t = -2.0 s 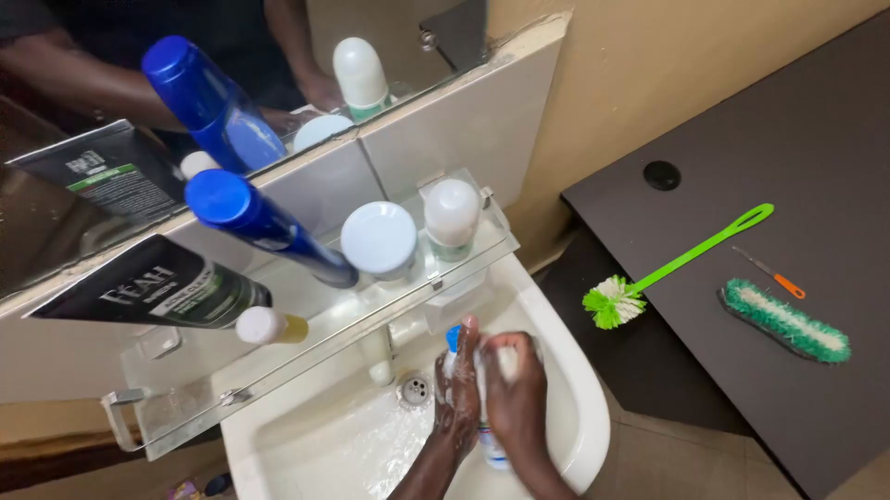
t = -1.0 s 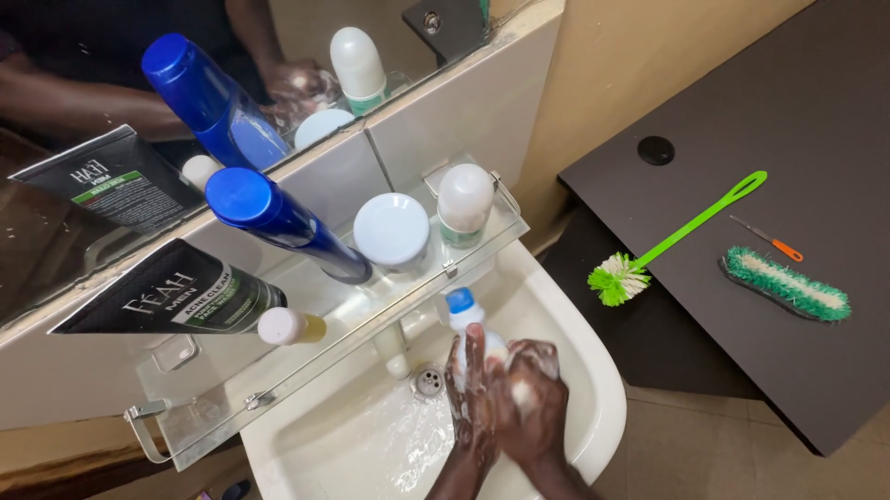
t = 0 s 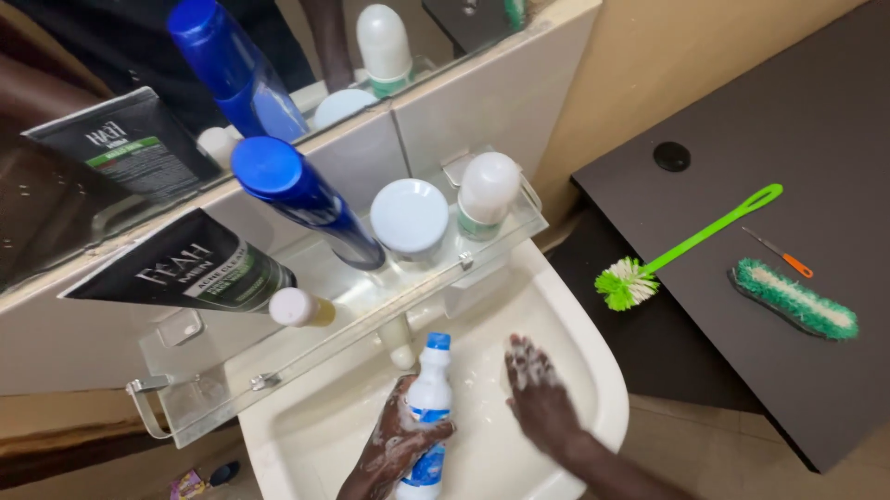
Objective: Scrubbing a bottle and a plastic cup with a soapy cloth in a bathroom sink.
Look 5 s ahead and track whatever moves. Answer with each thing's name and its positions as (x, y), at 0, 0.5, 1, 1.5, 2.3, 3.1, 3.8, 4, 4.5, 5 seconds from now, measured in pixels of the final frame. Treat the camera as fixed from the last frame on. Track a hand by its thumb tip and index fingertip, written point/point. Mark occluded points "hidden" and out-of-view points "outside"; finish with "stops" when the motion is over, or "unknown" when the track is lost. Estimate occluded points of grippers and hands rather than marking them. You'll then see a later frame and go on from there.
white Clorox bottle with blue cap: (428, 419) (443, 412) (428, 449) (405, 450) (522, 375) (526, 331) (510, 335) (512, 335) (530, 361) (516, 366)
soapy white cloth: hidden hidden hidden hidden (574, 333) (608, 343) (595, 348) (594, 346) (570, 338) (550, 323)
left hand: (478, 408)/(469, 389) (461, 432)/(440, 379) outside/(444, 479) (412, 490)/(417, 426) (538, 332)/(525, 332) (551, 294)/(535, 315) (537, 297)/(525, 312) (538, 301)/(525, 309) (546, 323)/(531, 319) (532, 323)/(515, 306)
right hand: (506, 408)/(507, 354) (589, 403)/(561, 351) (499, 381)/(480, 342) (438, 486)/(421, 458) (580, 305)/(565, 293) (622, 319)/(605, 308) (603, 329)/(586, 314) (603, 327)/(585, 312) (572, 327)/(569, 305) (538, 319)/(542, 291)

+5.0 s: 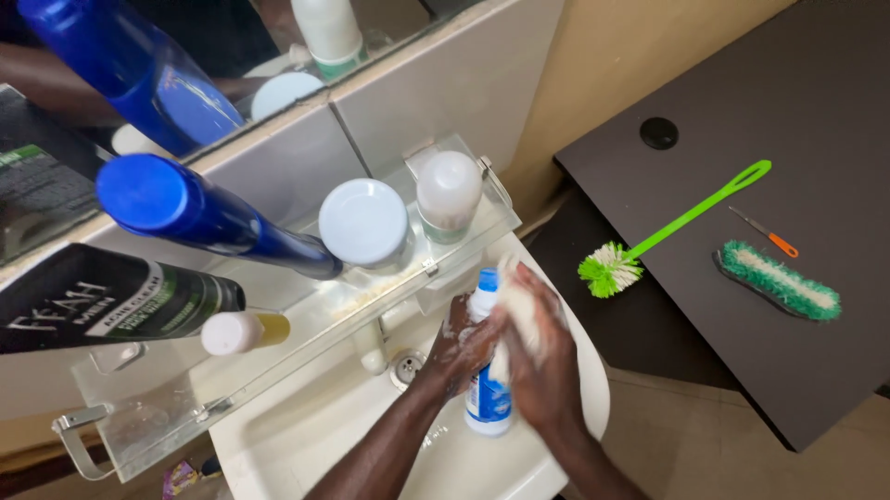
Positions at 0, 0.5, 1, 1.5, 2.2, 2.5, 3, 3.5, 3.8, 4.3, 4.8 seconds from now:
white Clorox bottle with blue cap: (487, 356) (518, 344) (496, 363) (485, 378) (482, 371) (483, 378) (458, 398) (485, 388) (481, 395) (485, 389) (494, 374)
soapy white cloth: (515, 317) (569, 307) (544, 329) (515, 373) (502, 363) (498, 362) (488, 390) (516, 340) (505, 370) (497, 380) (537, 350)
left hand: (502, 312)/(486, 293) (537, 364)/(520, 327) (524, 370)/(505, 344) (499, 357)/(468, 333) (502, 339)/(484, 328) (498, 334)/(487, 328) (478, 371)/(453, 332) (472, 345)/(464, 333) (480, 346)/(474, 339) (494, 371)/(488, 336) (518, 397)/(502, 378)
right hand: (502, 313)/(507, 282) (504, 265)/(523, 279) (526, 272)/(530, 278) (498, 360)/(496, 335) (499, 312)/(507, 319) (478, 343)/(492, 341) (519, 355)/(519, 337) (527, 288)/(523, 290) (486, 318)/(487, 313) (476, 367)/(479, 363) (528, 275)/(495, 295)

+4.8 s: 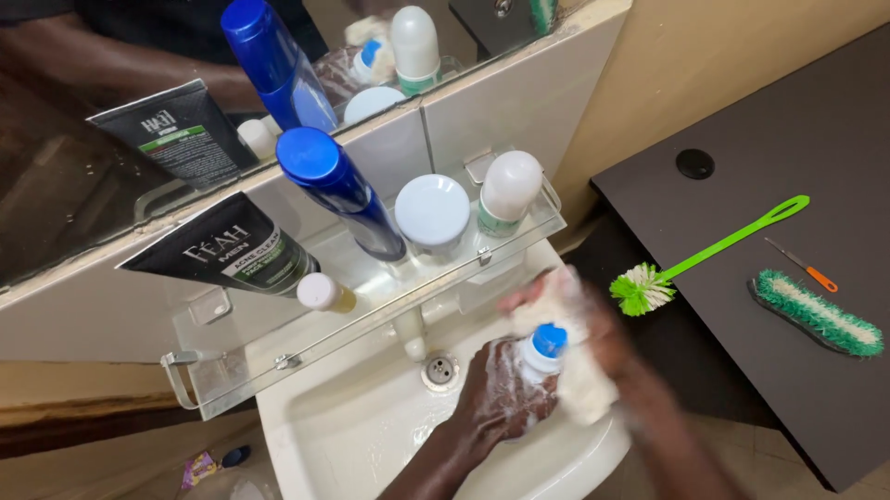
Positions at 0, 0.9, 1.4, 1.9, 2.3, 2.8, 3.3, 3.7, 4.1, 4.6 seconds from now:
white Clorox bottle with blue cap: (531, 368) (491, 356) (503, 363) (519, 379) (523, 375) (520, 364) (517, 353) (545, 361) (542, 356) (518, 357)
soapy white cloth: (573, 347) (530, 379) (552, 378) (547, 356) (561, 356) (552, 374) (551, 347) (572, 349) (579, 354) (565, 374)
left hand: (555, 389)/(538, 374) (517, 331)/(523, 346) (485, 316)/(491, 295) (508, 302)/(504, 284) (490, 318)/(490, 307) (512, 313)/(502, 320) (520, 293)/(526, 308) (534, 283)/(551, 307) (524, 278)/(540, 300) (496, 287)/(522, 300)
right hand: (567, 278)/(535, 295) (501, 369)/(504, 363) (522, 364)/(538, 362) (532, 323)/(544, 328) (540, 342)/(547, 332) (528, 360)/(537, 366) (546, 335)/(549, 311) (549, 347)/(564, 330) (548, 353)/(565, 340) (562, 327)/(564, 317)

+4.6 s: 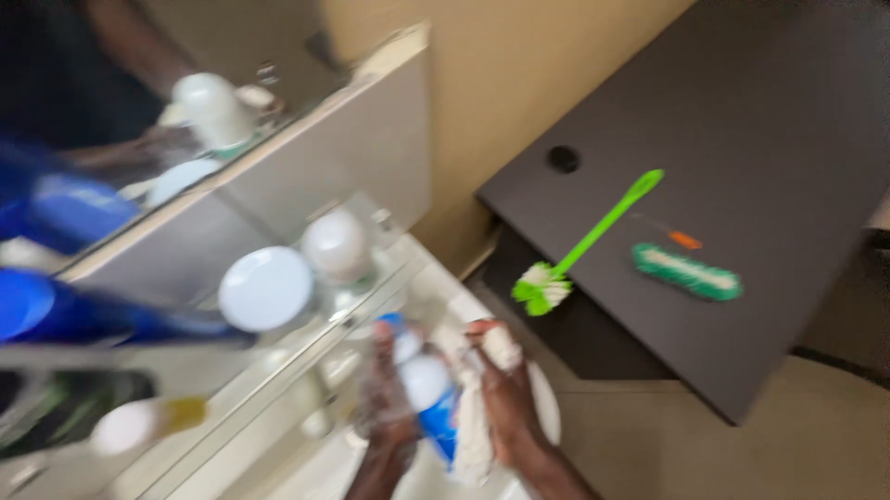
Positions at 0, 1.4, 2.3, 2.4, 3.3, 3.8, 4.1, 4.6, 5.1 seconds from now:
white Clorox bottle with blue cap: (428, 393) (439, 389) (434, 388) (438, 382) (445, 370) (456, 362) (450, 349) (445, 385) (457, 387)
soapy white cloth: (480, 396) (457, 383) (493, 363) (459, 384) (483, 346) (498, 394) (454, 385) (471, 367) (479, 377)
left hand: (389, 326)/(423, 330) (413, 339)/(407, 310) (411, 312)/(441, 340) (419, 307)/(446, 332) (448, 339)/(421, 304) (446, 334)/(429, 304) (458, 346)/(452, 330) (406, 329)/(423, 317) (414, 303)/(458, 333)
right hand: (465, 349)/(468, 335) (436, 359)/(453, 357) (543, 312)/(513, 306) (506, 349)/(478, 320) (478, 291)/(484, 305) (511, 326)/(478, 333) (445, 382)/(459, 367) (452, 356)/(466, 363) (464, 361)/(480, 369)

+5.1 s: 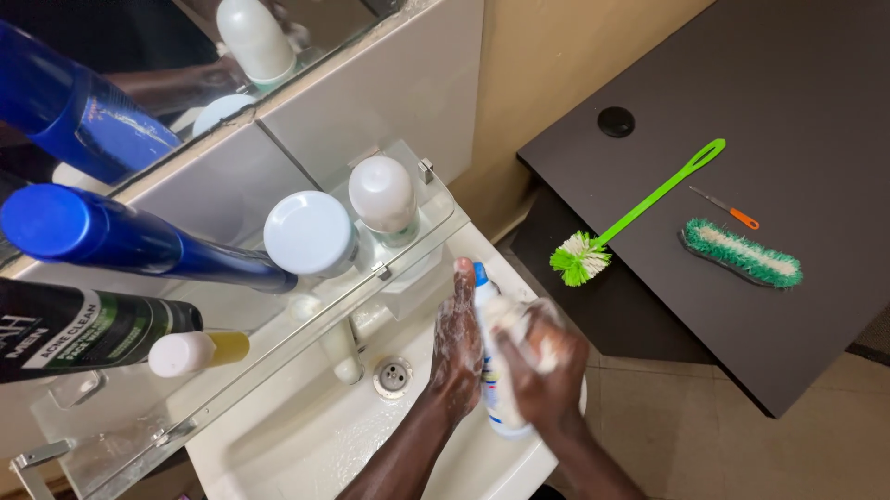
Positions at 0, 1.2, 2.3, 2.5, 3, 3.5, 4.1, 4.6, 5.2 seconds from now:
white Clorox bottle with blue cap: (494, 351) (493, 352) (495, 323) (490, 331) (478, 329) (489, 336) (509, 359) (483, 344) (491, 334)
soapy white cloth: (517, 344) (526, 344) (528, 325) (523, 336) (518, 343) (522, 348) (562, 392) (574, 352) (513, 347)
left hand: (458, 263)/(499, 298) (460, 269)/(471, 277) (493, 258)/(477, 245) (487, 244)/(499, 273) (452, 243)/(475, 266) (459, 243)/(490, 275) (440, 262)/(481, 274) (474, 305)/(461, 300) (478, 278)/(481, 274)
right hand: (503, 327)/(519, 337) (514, 340)/(513, 318) (517, 327)/(522, 306) (509, 328)/(517, 309) (502, 335)/(512, 315) (509, 333)/(518, 316) (559, 321)/(541, 309) (572, 300)/(560, 303) (496, 296)/(518, 283)

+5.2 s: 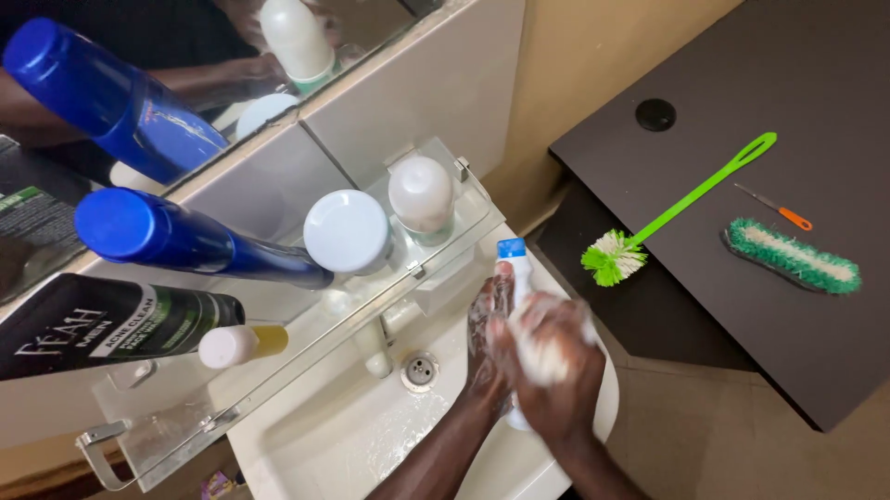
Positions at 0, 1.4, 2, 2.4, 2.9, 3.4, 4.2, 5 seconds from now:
white Clorox bottle with blue cap: (517, 333) (506, 339) (504, 347) (500, 346) (516, 337) (513, 335) (529, 347) (534, 352)
soapy white cloth: (540, 347) (541, 368) (540, 356) (530, 354) (551, 345) (551, 339) (552, 326) (576, 312)
left hand: (505, 277)/(508, 273) (486, 330)/(508, 320) (493, 298)/(515, 298) (492, 295)/(511, 297) (489, 297)/(506, 299) (491, 289)/(512, 296) (507, 297)/(535, 311) (553, 324)/(544, 315)
right hand: (524, 295)/(546, 283) (523, 318)/(537, 316) (508, 336)/(531, 330) (519, 320)/(534, 315) (522, 333)/(535, 329) (529, 320)/(536, 308) (538, 318)/(566, 303) (570, 278)/(570, 284)

